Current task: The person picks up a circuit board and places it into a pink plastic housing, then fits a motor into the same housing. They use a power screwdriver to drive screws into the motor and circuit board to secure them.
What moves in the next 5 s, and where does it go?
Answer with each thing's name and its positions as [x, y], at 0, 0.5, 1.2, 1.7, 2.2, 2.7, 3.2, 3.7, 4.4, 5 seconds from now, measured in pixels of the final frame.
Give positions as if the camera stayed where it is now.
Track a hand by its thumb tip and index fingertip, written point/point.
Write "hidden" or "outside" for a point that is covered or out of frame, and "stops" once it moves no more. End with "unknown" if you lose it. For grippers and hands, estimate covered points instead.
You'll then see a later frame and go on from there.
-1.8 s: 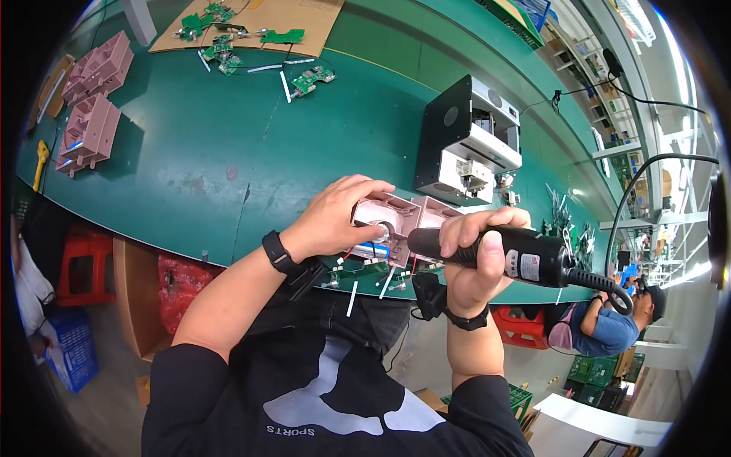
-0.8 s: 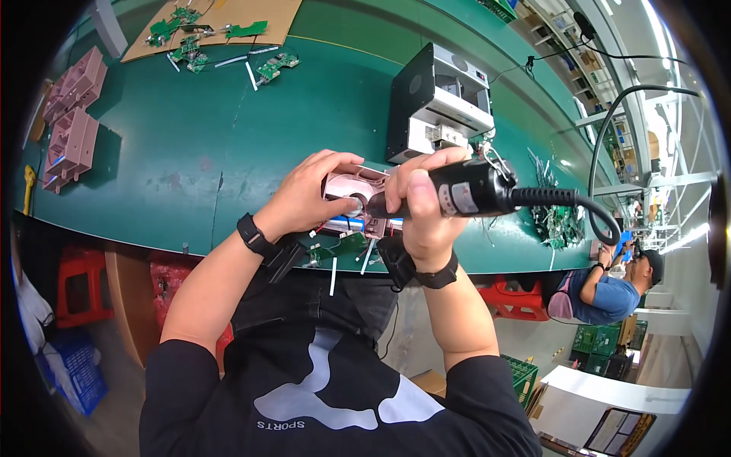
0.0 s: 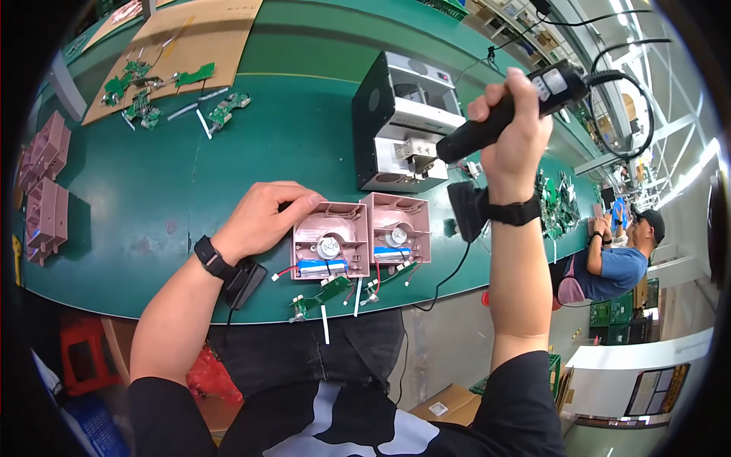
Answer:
black power screwdriver: [508, 112] [423, 211] [354, 201] [521, 279] [517, 280] [522, 292] [459, 231] [431, 194] [443, 203] [443, 203]
pink housing with motor and board: [330, 240] [330, 240] [330, 240] [330, 240] [330, 240] [322, 217] [288, 218] [245, 236] [244, 245] [244, 245]
pink housing with motor and board: [399, 228] [399, 228] [399, 228] [399, 228] [399, 228] [407, 227] [363, 248] [321, 251] [323, 245] [323, 245]
left hand: [315, 203]/[317, 200] [321, 205]/[323, 203] [323, 205]/[327, 205] [319, 210]/[322, 209] [307, 190]/[303, 189] [371, 244]/[341, 240] [319, 249]/[300, 254] [283, 261]/[268, 260] [326, 304]/[339, 268] [321, 301]/[326, 270]
right hand: [520, 71]/[509, 78] [500, 183]/[439, 139] [379, 179]/[359, 159] [597, 267]/[578, 241] [544, 271]/[536, 261] [519, 274]/[525, 266] [465, 198]/[462, 199] [429, 194]/[446, 175] [339, 303]/[347, 275] [342, 296]/[351, 288]

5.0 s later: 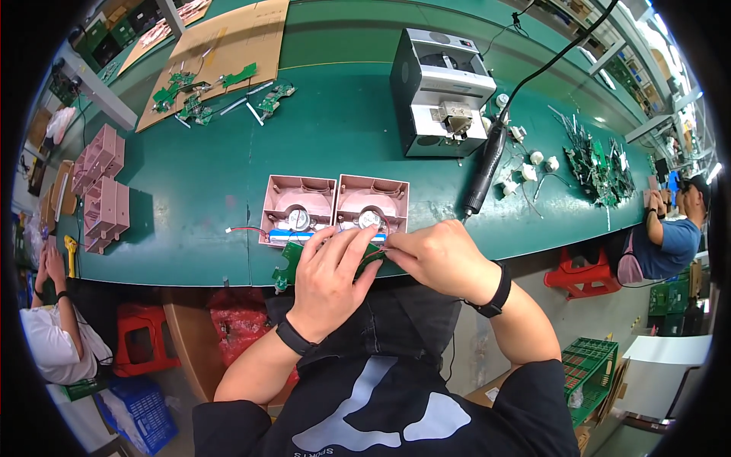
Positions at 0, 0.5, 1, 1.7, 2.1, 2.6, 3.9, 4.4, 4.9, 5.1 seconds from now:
pink housing with motor and board: [298, 209] [298, 209] [298, 209] [298, 209] [308, 206] [307, 201] [352, 28] [362, 12] stops
pink housing with motor and board: [372, 207] [372, 207] [372, 207] [372, 207] [373, 213] [370, 201] [382, 29] [405, 9] stops
left hand: [372, 263]/[374, 228] [373, 261]/[373, 225] [368, 259]/[376, 224] [371, 262]/[380, 239] [334, 204]/[314, 207] [328, 182]/[311, 194] [352, 26]/[338, 27] [278, 93]/[273, 98] [90, 222]/[89, 224] [92, 213]/[92, 215]
right hand: [392, 255]/[401, 249] [394, 255]/[405, 249] [400, 249]/[400, 240] [410, 246]/[407, 236] [427, 238]/[432, 237] [424, 245]/[430, 247] [427, 271]/[433, 268] [439, 250]/[444, 255] [439, 239]/[442, 243] [441, 236]/[443, 240]

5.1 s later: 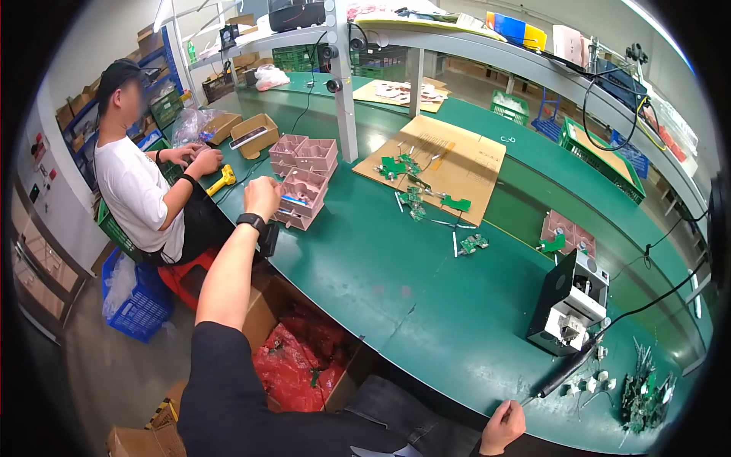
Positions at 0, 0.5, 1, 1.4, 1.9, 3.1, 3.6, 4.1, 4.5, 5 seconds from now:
pink plastic housing: [291, 203] [300, 205] [313, 219] [377, 268] [469, 343] stops
pink plastic housing: [305, 186] [338, 215] [349, 229] [421, 286] [511, 364] stops
green circuit board: [456, 203] [456, 203] [456, 203] [456, 203] [456, 203] [456, 203] [456, 203] [462, 215] [499, 318] [463, 396]
left hand: [280, 187]/[278, 187] [316, 211]/[312, 212] [322, 225]/[318, 222] [392, 282]/[385, 276] [441, 324]/[440, 318] [462, 254]/[461, 235] [488, 237]/[487, 225] [461, 219]/[466, 209] [495, 301]/[494, 306] [461, 381]/[461, 384]
right hand: [507, 401]/[507, 405] [507, 403]/[506, 406] [506, 405]/[505, 408] [502, 404]/[502, 406] [512, 400]/[523, 390] [506, 433]/[506, 434] [498, 434]/[499, 434] [490, 428]/[491, 429] [508, 413]/[530, 407] [462, 411]/[496, 390]

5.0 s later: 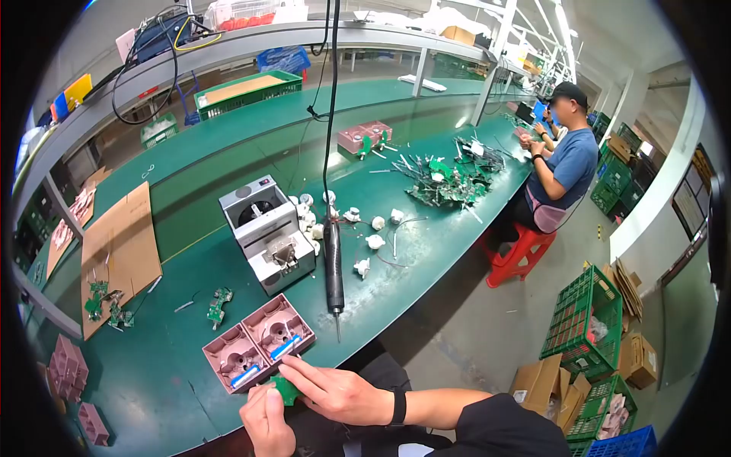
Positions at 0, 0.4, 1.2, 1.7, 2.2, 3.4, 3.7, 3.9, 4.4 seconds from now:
pink plastic housing: [236, 358] [238, 347] [216, 371] [236, 374] [244, 376] [238, 377] [209, 373] [213, 369] [223, 353]
green circuit board: [286, 388] [358, 348] [309, 418] [275, 409] [269, 407] [277, 422] [250, 407] [250, 404] [248, 386]
left hand: [261, 389]/[275, 383] [257, 383]/[201, 325] [242, 389]/[172, 360] [254, 398]/[180, 369] [273, 404]/[191, 368] [263, 404]/[181, 352] [242, 395]/[183, 356] [240, 389]/[180, 354] [245, 380]/[193, 336]
right hand: [303, 396]/[283, 364] [339, 366]/[330, 318] [314, 431]/[279, 397] [282, 422]/[259, 384] [278, 423]/[260, 398] [282, 402]/[278, 396] [265, 399]/[280, 398] [272, 396]/[286, 397] [290, 405]/[305, 407]

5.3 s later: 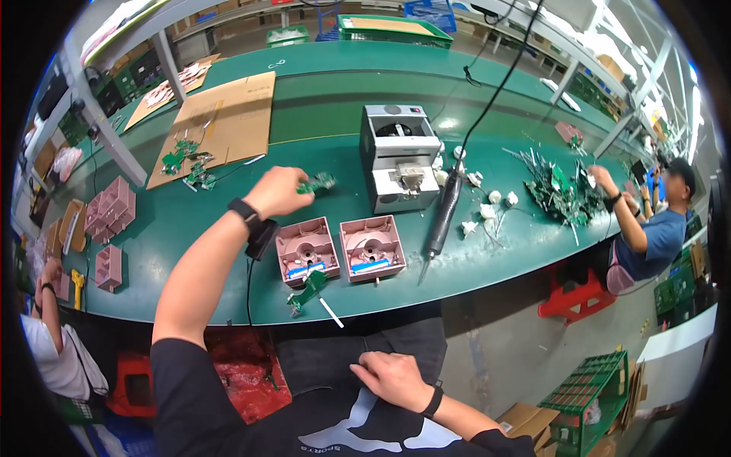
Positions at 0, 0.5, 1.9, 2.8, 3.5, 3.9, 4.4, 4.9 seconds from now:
pink plastic housing: [372, 247] [372, 247] [392, 263] [391, 258] [384, 284] [368, 235] [367, 236] [354, 240]
green circuit board: [316, 184] [402, 316] [431, 336] [408, 325] [414, 350] [372, 285] [374, 274] [363, 277]
left hand: [309, 198]/[303, 179] [385, 348]/[391, 310] [372, 291]/[400, 226] [367, 304]/[393, 282] [362, 328]/[387, 309] [353, 275]/[366, 256] [362, 267]/[365, 246] [347, 271]/[350, 224]
right hand: [358, 366]/[368, 364] [407, 342]/[427, 280] [408, 337]/[423, 320] [384, 326]/[396, 302] [397, 292]/[393, 274] [378, 299]/[380, 302] [380, 288]/[384, 292] [367, 293]/[375, 298]

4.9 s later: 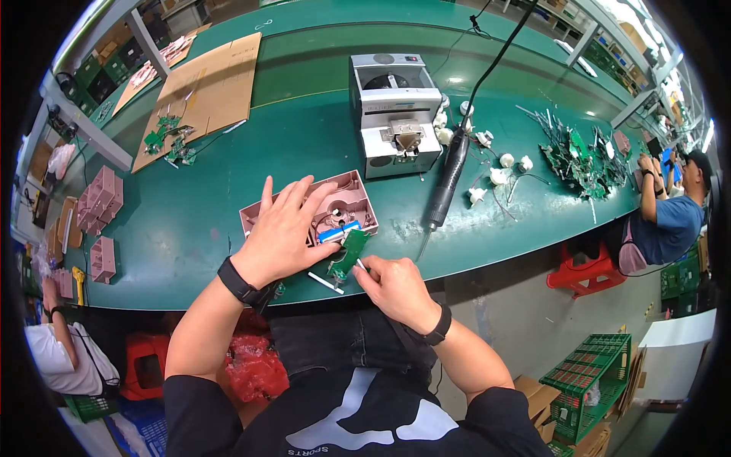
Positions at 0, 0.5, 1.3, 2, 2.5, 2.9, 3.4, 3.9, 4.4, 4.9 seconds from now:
pink plastic housing: [103, 259] [103, 259] [103, 259] [115, 256] [143, 244] [150, 244] stops
small white motors with wires: [487, 186] [487, 186] [487, 186] [487, 186] [487, 186] [487, 187] [463, 214] [481, 230] [491, 182] [507, 207]
left hand: [332, 245]/[332, 191] [331, 254]/[323, 204] [184, 161]/[177, 157] [118, 264]/[115, 258] [169, 242]/[159, 225] [238, 276]/[228, 255] [357, 336]/[362, 321] [419, 263]/[444, 272] [429, 275]/[449, 283] [478, 204]/[486, 212]
right hand: [356, 269]/[365, 273] [356, 287]/[364, 282] [404, 303]/[413, 311] [380, 312]/[390, 317] [443, 267]/[449, 270] [485, 175]/[497, 166] [457, 216]/[471, 203] [463, 228]/[478, 218] [493, 174]/[500, 179] [502, 203]/[498, 211]

